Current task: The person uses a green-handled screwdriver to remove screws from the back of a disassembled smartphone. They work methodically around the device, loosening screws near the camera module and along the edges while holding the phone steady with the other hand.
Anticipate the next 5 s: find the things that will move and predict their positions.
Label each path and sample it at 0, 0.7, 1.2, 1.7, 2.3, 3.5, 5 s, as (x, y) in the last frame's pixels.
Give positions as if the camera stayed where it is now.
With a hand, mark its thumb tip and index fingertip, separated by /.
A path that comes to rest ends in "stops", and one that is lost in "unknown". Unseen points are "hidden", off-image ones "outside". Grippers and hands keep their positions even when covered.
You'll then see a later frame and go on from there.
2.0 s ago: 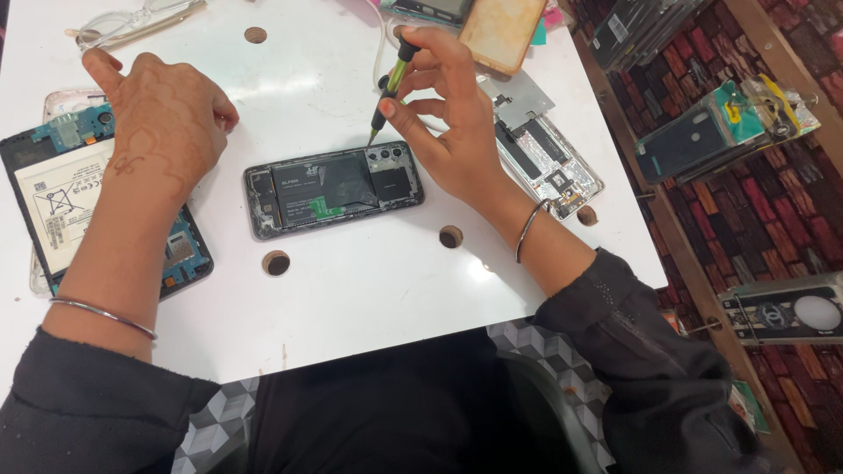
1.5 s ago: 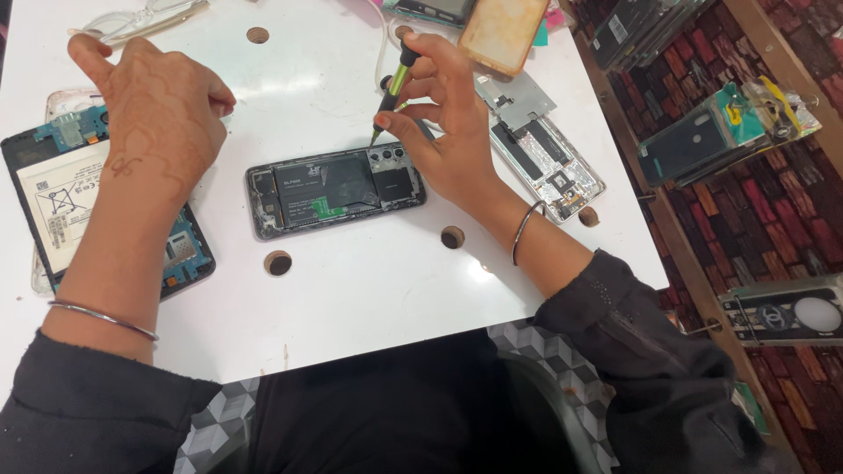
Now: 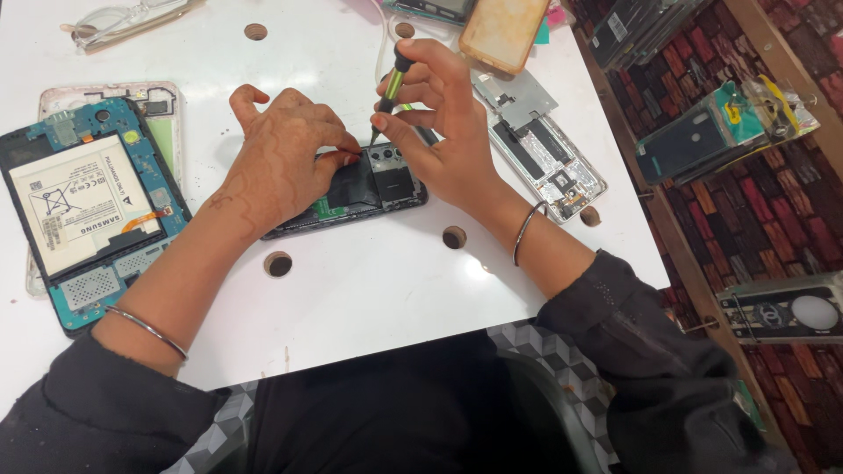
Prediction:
green and black screwdriver: (390, 92) (393, 89) (388, 80) (391, 80) (396, 75) (391, 123) (400, 123)
black smartphone with back removed: (337, 191) (337, 191) (340, 190) (342, 189) (339, 192) (334, 189) (341, 171)
left hand: (347, 156)/(353, 160) (345, 156)/(355, 156) (345, 152)/(357, 159) (346, 147)/(358, 156) (354, 153)/(358, 157) (190, 123)/(177, 132) (363, 220)/(364, 161)
right hand: (379, 121)/(411, 52) (379, 118)/(417, 50) (386, 112)/(410, 35) (387, 108)/(415, 33) (393, 110)/(430, 35) (397, 141)/(406, 66) (401, 117)/(414, 80)

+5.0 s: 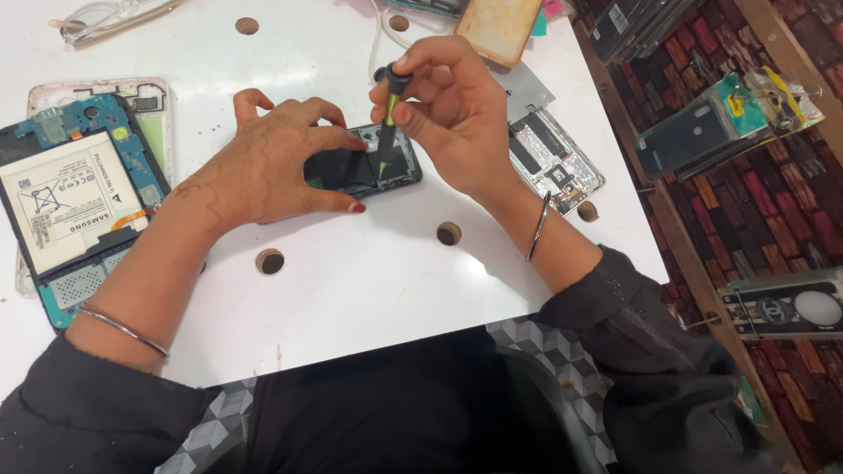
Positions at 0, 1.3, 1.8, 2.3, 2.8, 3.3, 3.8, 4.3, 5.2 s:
green and black screwdriver: (390, 118) (375, 112) (372, 113) (375, 106) (374, 106) (378, 102) (378, 103) (381, 108) (386, 103)
left hand: (356, 217)/(356, 158) (348, 212)/(356, 161) (349, 214)/(361, 167) (349, 220)/(360, 173) (345, 185)/(352, 154) (350, 171)/(359, 133) (354, 170)/(355, 146) (346, 175)/(345, 166) (358, 184)/(368, 172)
right hand: (391, 112)/(403, 75) (369, 153)/(385, 68) (367, 168)/(378, 66) (373, 142)/(384, 53) (373, 134)/(399, 36) (375, 129)/(397, 38) (377, 129)/(395, 41) (380, 135)/(396, 62) (387, 126)/(402, 55)

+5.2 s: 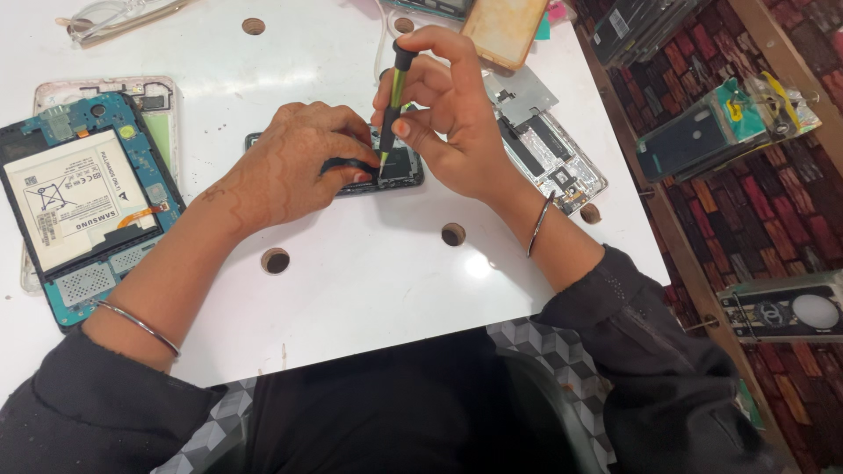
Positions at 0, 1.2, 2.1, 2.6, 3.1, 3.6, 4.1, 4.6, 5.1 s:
green and black screwdriver: (394, 101) (412, 84) stops
left hand: (364, 182)/(374, 171) (206, 101)/(227, 106) (235, 111)/(227, 104) (222, 114)/(232, 112) (226, 110)/(229, 109) (199, 132)/(228, 111) (193, 122)/(234, 108) (198, 119)/(235, 108) (205, 117)/(234, 109)
right hand: (394, 125)/(411, 54) (410, 102)/(435, 38) (408, 109)/(436, 43) (409, 110)/(432, 41) (404, 108)/(430, 39) (409, 112)/(427, 39) stops

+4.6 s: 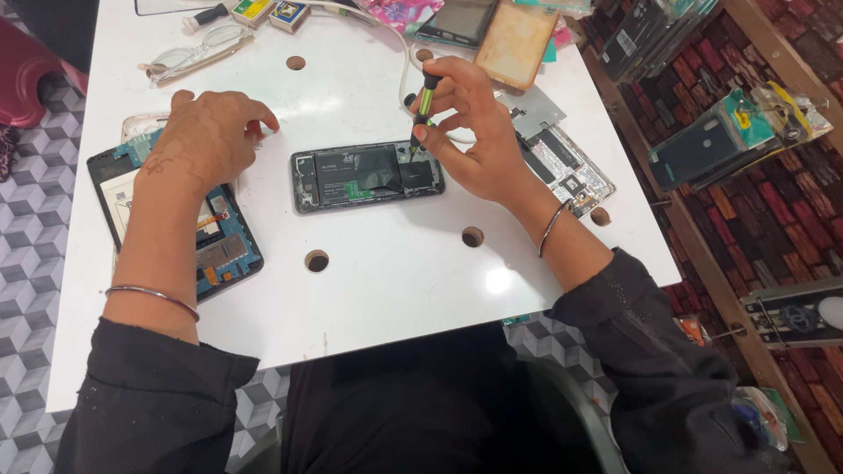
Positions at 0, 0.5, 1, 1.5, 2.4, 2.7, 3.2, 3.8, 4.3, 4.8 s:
black smartphone with back removed: (367, 176) (367, 176) (367, 176) (367, 176) (366, 184) (365, 200) (368, 215) (369, 214) (390, 214) (390, 190)
left hand: (242, 145)/(273, 136) (247, 144)/(271, 137) (228, 145)/(270, 132) (228, 148)/(271, 133) (338, 232)/(338, 163) (344, 219)/(332, 180) (358, 231)/(322, 203) (367, 233)/(331, 209) (390, 255)/(404, 202) (397, 233)/(390, 189)
right hand: (417, 130)/(432, 65) (416, 131)/(430, 66) (416, 131)/(430, 64) (416, 130)/(430, 64) (408, 144)/(425, 63) (405, 144)/(425, 63) (406, 145)/(434, 57) (401, 141)/(447, 57) (408, 127)/(457, 54) (419, 138)/(471, 60)

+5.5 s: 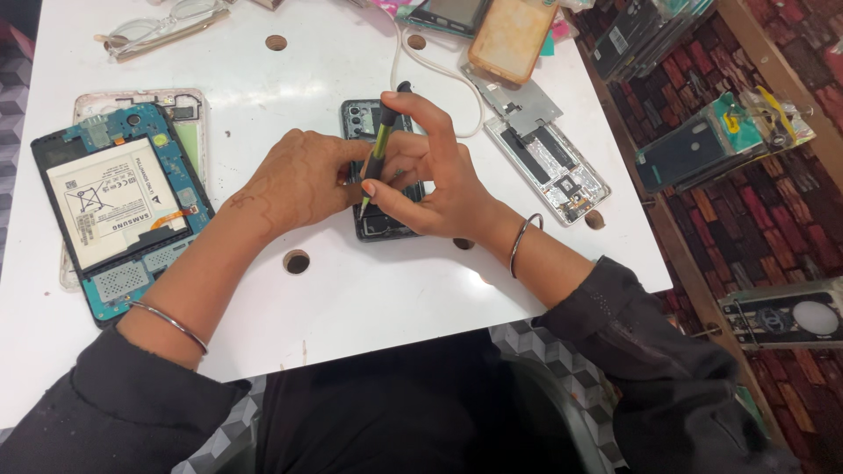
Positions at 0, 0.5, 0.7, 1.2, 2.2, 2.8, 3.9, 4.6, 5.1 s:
green and black screwdriver: (378, 149) (369, 157) (368, 155) (369, 157) (346, 193) (362, 168) stops
left hand: (364, 197)/(373, 174) (349, 195)/(366, 166) (359, 202)/(390, 182) (358, 203)/(373, 190) (370, 216)/(397, 164) (333, 144)/(344, 132) (353, 224)/(354, 201) (352, 217)/(348, 205) (350, 221)/(346, 209)
right hand: (376, 185)/(393, 94) (369, 190)/(383, 101) (368, 187)/(381, 95) (368, 188)/(385, 103) (343, 224)/(345, 174) (362, 190)/(367, 132) (362, 187)/(366, 121) (359, 213)/(366, 128) (358, 208)/(362, 126)

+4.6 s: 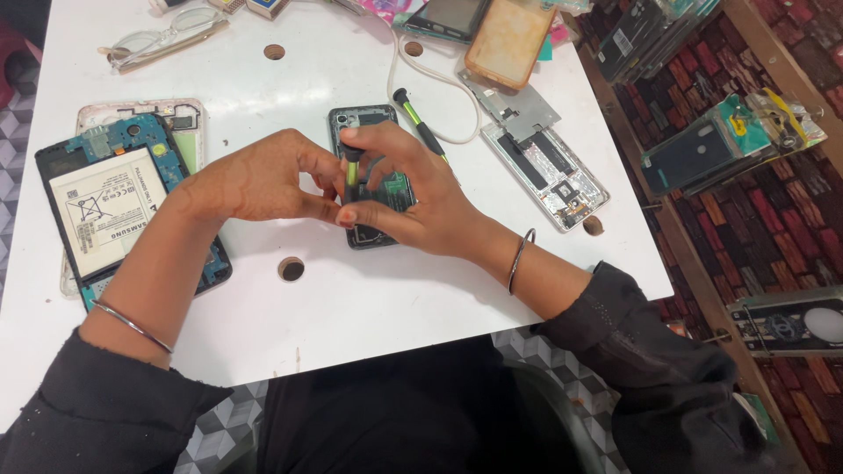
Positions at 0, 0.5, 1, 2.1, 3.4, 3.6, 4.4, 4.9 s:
left hand: (346, 223)/(343, 211) (344, 227)/(341, 215) (346, 229)/(346, 217) (339, 228)/(349, 218) (337, 234)/(342, 220) (337, 235)/(343, 220) (342, 243)/(344, 223) (341, 243)/(347, 224)
right hand: (350, 219)/(353, 135) (348, 215)/(349, 134) (346, 220)/(349, 133) (354, 197)/(359, 111) (356, 200)/(363, 117) (354, 202)/(362, 119) (358, 200)/(357, 116) (359, 196)/(365, 124)

